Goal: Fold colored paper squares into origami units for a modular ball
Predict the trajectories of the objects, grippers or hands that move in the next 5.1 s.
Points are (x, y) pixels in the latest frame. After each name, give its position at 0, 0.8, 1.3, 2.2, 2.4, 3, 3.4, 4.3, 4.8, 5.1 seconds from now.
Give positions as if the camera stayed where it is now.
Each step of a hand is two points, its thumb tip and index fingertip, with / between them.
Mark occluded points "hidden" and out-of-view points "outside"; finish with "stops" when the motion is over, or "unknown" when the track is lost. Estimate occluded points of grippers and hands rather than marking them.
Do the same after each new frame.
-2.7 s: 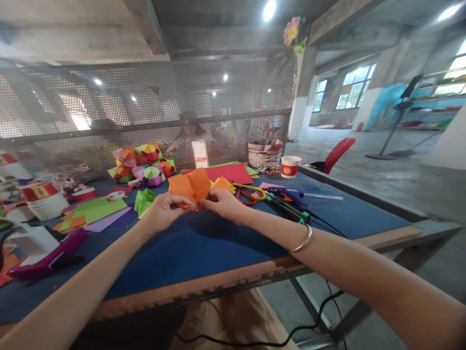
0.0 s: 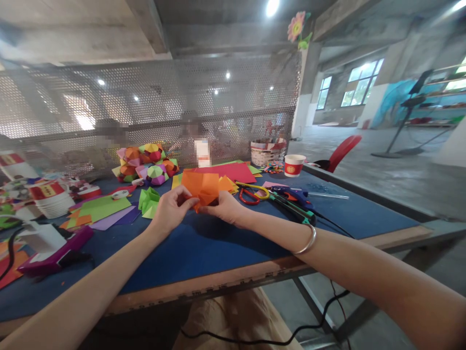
orange origami paper: (201, 188) (201, 187) (201, 189) (200, 187) (200, 186) (200, 186) (202, 186) (197, 188) (196, 183) (191, 186)
left hand: (199, 199)/(190, 203) (200, 200)/(192, 201) (201, 202)/(192, 203) (199, 198)/(190, 196) (199, 197)/(190, 196) (200, 198)/(189, 191) (195, 189)/(184, 176) (195, 194)/(186, 199) (195, 190)/(188, 195) (203, 202)/(196, 200)
right hand: (193, 213)/(196, 205) (193, 213)/(198, 208) (196, 214)/(196, 210) (190, 210)/(194, 210) (186, 208)/(194, 211) (186, 215)/(195, 209) (194, 209)/(197, 205) (192, 212)/(195, 211) (192, 205)/(199, 209) (184, 210)/(199, 215)

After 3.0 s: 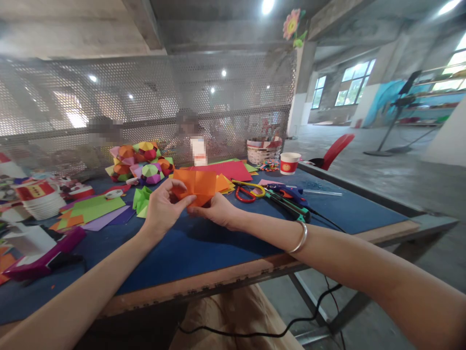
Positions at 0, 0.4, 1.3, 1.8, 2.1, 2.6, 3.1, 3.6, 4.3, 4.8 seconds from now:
orange origami paper: (196, 185) (198, 185) (193, 187) (191, 182) (186, 185) (187, 187) (190, 191) (196, 206) (197, 217) (196, 217)
left hand: (196, 196)/(185, 190) (190, 187)/(179, 175) (190, 193)/(182, 198) (190, 189)/(184, 194) (199, 201)/(192, 198) (200, 204)/(195, 201) (200, 208)/(197, 203) (196, 207)/(184, 187) (185, 232)/(207, 232) (186, 234)/(209, 236)
right hand: (181, 214)/(190, 208) (189, 208)/(192, 204) (188, 210)/(191, 210) (187, 204)/(195, 208) (179, 209)/(195, 214) (195, 193)/(199, 179) (191, 199)/(199, 180) (199, 215)/(201, 196) (205, 218)/(204, 219) (204, 219)/(203, 220)

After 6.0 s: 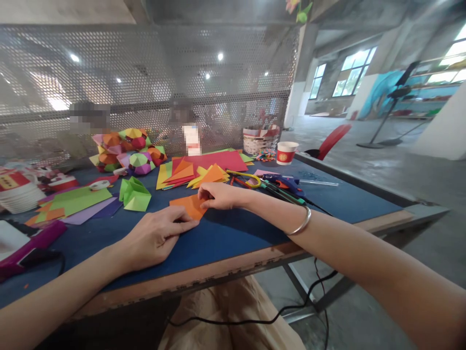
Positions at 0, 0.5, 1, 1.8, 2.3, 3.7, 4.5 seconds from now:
orange origami paper: (189, 207) (185, 208) (183, 209) (189, 206) (196, 199) (184, 215) (184, 215)
left hand: (176, 227)/(202, 225) (176, 230)/(201, 227) (175, 243)/(195, 230) (180, 242)/(194, 229) (194, 220)/(198, 223) (164, 229)/(186, 235) (167, 231)/(196, 232)
right hand: (202, 208)/(200, 201) (189, 218)/(194, 214) (191, 223)/(192, 218) (199, 192)/(194, 186) (213, 191)/(198, 192) (189, 217)/(195, 217) (188, 224)/(193, 214)

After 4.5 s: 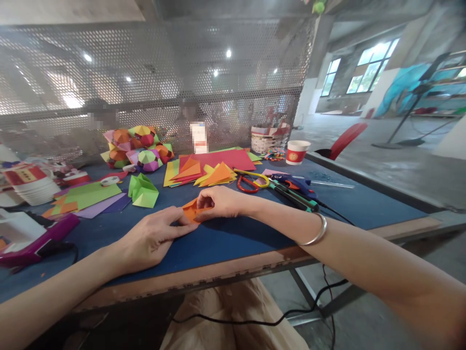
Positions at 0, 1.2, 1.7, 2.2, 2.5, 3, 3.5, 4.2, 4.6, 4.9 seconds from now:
orange origami paper: (191, 213) (200, 206) (193, 203) (198, 217) (197, 216) (197, 215) (197, 215) (200, 212) stops
left hand: (174, 228)/(203, 230) (169, 223)/(193, 224) (180, 224)/(194, 221) (182, 227)/(194, 226) (181, 233)/(198, 231) (181, 236)/(199, 234) (184, 236)/(204, 224) (184, 240)/(207, 232) stops
right hand: (195, 221)/(200, 212) (212, 188)/(206, 195) (208, 198)/(198, 199) (212, 231)/(208, 228) (209, 228)/(212, 226) (203, 218)/(210, 217) (203, 217)/(209, 217) (219, 220)/(214, 206) (202, 230)/(207, 209) (211, 226)/(215, 216)

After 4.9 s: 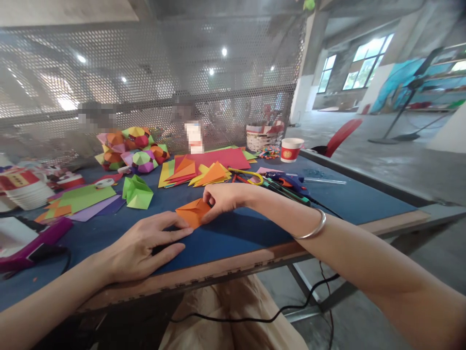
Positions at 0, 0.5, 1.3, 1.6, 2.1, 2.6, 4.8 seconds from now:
orange origami paper: (193, 212) (196, 214) (192, 200) (188, 189) (190, 188) (190, 187) (192, 178)
left hand: (180, 242)/(200, 235) (184, 220)/(194, 219) (195, 195)/(184, 201) (190, 185)/(182, 191) (187, 184)/(186, 178) (182, 189)/(186, 175) (187, 183)/(178, 179)
right hand: (204, 226)/(208, 216) (215, 218)/(205, 209) (194, 210)/(195, 192) (186, 199)/(195, 193) (194, 192)/(200, 193) (197, 188)/(200, 191) unknown

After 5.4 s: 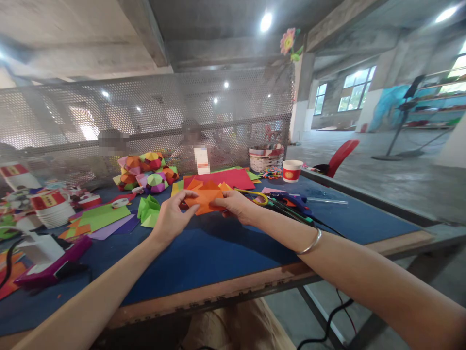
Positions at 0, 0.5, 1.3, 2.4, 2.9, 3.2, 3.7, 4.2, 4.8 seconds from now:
left hand: (199, 204)/(198, 199) (194, 204)/(198, 199) (193, 203)/(199, 200) (200, 204)/(198, 207) (202, 205)/(200, 197) (201, 207)/(200, 206) (198, 208)/(199, 208) (197, 204)/(198, 202) (206, 209)/(201, 208)

